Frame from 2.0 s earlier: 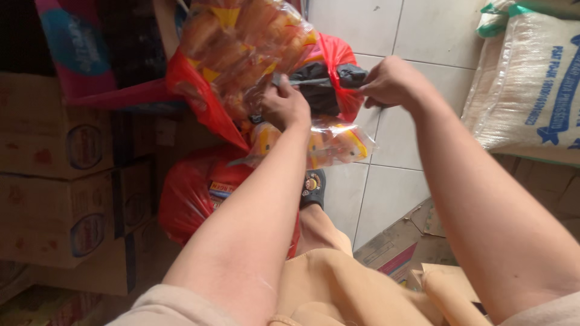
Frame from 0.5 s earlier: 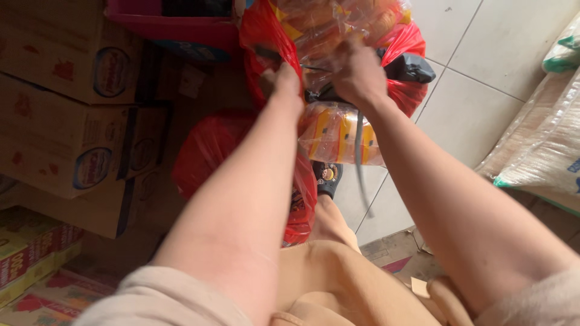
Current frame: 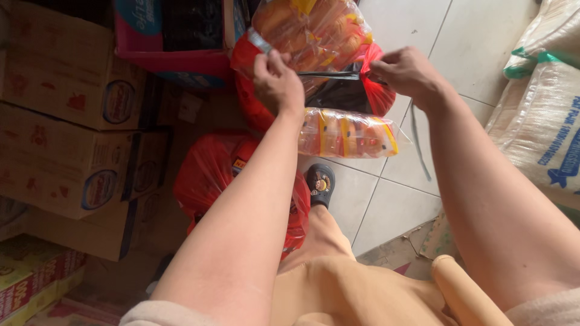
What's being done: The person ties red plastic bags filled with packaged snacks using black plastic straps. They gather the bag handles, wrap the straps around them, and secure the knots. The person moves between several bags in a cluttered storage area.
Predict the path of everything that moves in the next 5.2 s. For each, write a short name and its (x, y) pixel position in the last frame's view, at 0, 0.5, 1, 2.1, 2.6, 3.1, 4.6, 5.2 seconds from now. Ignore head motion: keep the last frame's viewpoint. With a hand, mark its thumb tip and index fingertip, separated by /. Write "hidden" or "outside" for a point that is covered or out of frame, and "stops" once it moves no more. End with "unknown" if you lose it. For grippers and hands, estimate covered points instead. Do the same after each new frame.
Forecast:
black plastic strap: (331, 74) (347, 62) (353, 40) (334, 67) (333, 65) (327, 77) (330, 60) (335, 61)
red plastic bag of packaged bread: (313, 77) (307, 75) (315, 70) (314, 69) (316, 62) (318, 74) (316, 67) (317, 69)
left hand: (271, 51)/(282, 61) (334, 32)/(329, 47) (357, 34)/(353, 31) (330, 53)/(326, 56) (312, 53)/(309, 56) (266, 73)/(266, 74) (327, 4)/(317, 7) (331, 57)/(328, 66)
right hand: (370, 65)/(372, 74) (354, 44)/(339, 50) (338, 58)/(332, 57) (344, 66)/(347, 67) (352, 61)/(355, 65) (389, 79)/(395, 85) (331, 62)/(329, 74) (333, 51)/(331, 63)

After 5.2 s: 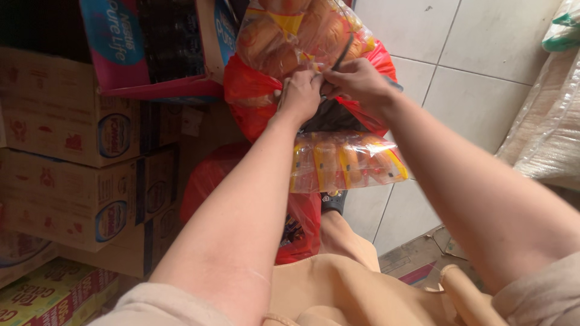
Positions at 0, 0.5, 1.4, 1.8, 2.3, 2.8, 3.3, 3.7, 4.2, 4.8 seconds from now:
black plastic strap: (328, 77) (326, 85) (321, 83) (324, 86) (322, 96) (329, 100) (310, 128) (310, 128) hidden hidden
red plastic bag of packaged bread: (310, 86) (312, 86) (308, 88) (311, 88) (309, 88) (310, 89) (309, 111) (309, 111) (309, 111) hidden
clear and yellow pack of buns: (343, 161) (343, 161) (343, 161) (343, 161) (343, 161) (341, 165) (326, 193) (339, 184) (339, 184) hidden
left hand: (323, 75)/(321, 82) (315, 83)/(314, 84) (312, 82)/(313, 89) (320, 80)/(317, 85) (306, 79)/(298, 81) (324, 94)/(301, 59) (285, 222)/(277, 186) outside outside outside
right hand: (324, 68)/(323, 81) (321, 89)/(319, 77) (326, 82)/(332, 53) (325, 86)/(332, 82) (350, 119)/(349, 120) (352, 147)/(350, 128) (347, 238)/(361, 215) outside outside outside

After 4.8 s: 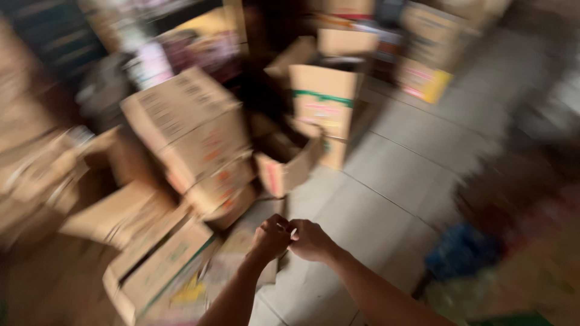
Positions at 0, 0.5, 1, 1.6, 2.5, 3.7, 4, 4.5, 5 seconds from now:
left hand: (294, 233)/(286, 225) (451, 190)/(452, 190) (492, 157)/(487, 156) (460, 82)/(456, 84) (427, 32)/(425, 33) outside outside outside outside
right hand: (289, 243)/(288, 235) (447, 198)/(449, 197) (478, 172)/(481, 164) (460, 84)/(453, 85) (428, 29)/(425, 33) outside outside outside outside

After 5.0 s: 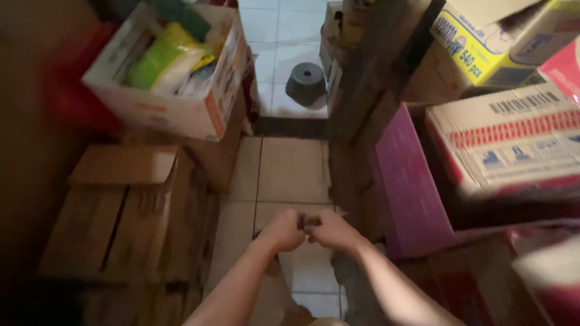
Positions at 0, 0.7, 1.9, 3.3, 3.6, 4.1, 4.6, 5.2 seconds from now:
left hand: (303, 230)/(304, 225) (290, 110)/(288, 106) outside outside outside outside outside outside
right hand: (306, 228)/(302, 228) (291, 105)/(287, 109) outside outside outside outside outside outside

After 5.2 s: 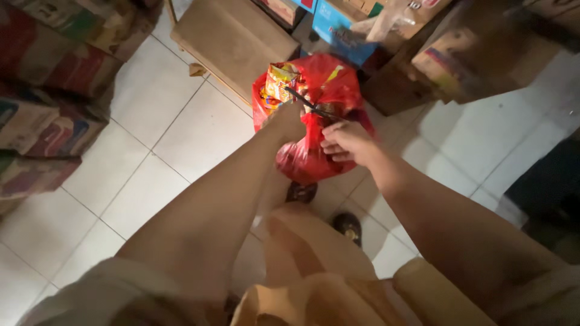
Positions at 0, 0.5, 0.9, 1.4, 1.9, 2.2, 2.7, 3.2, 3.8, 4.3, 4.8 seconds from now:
red plastic bag of assorted snacks: (310, 116) (318, 121) (320, 127) (329, 127) (364, 161) (404, 206) outside outside outside outside outside
left hand: (297, 127)/(301, 112) (313, 115)/(323, 96) (308, 107)/(321, 85) (328, 107)/(339, 99) (392, 161)/(401, 145) (457, 240)/(473, 236) outside outside outside outside outside
right hand: (327, 136)/(323, 133) (302, 125)/(312, 118) (300, 121)/(302, 120) (327, 121)/(330, 129) (408, 162)/(408, 178) (490, 273)/(487, 289) outside outside outside outside outside

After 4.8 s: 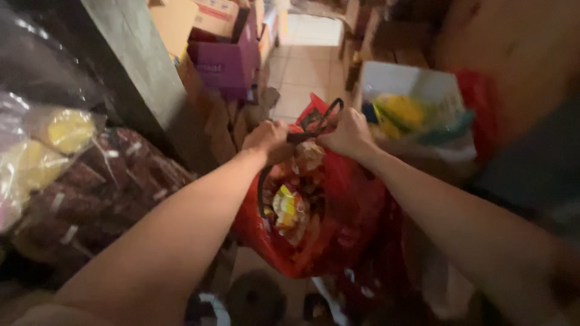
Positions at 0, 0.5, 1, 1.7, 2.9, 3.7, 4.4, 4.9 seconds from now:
red plastic bag of assorted snacks: (310, 201) (300, 129) (276, 83) (308, 54) (312, 2) outside outside outside
left hand: (301, 142)/(283, 137) (288, 71)/(287, 74) (270, 50)/(269, 59) (300, 25)/(301, 28) outside outside outside outside
right hand: (319, 139)/(326, 129) (306, 75)/(317, 78) (287, 56)/(295, 58) (321, 25)/(325, 26) outside outside outside outside

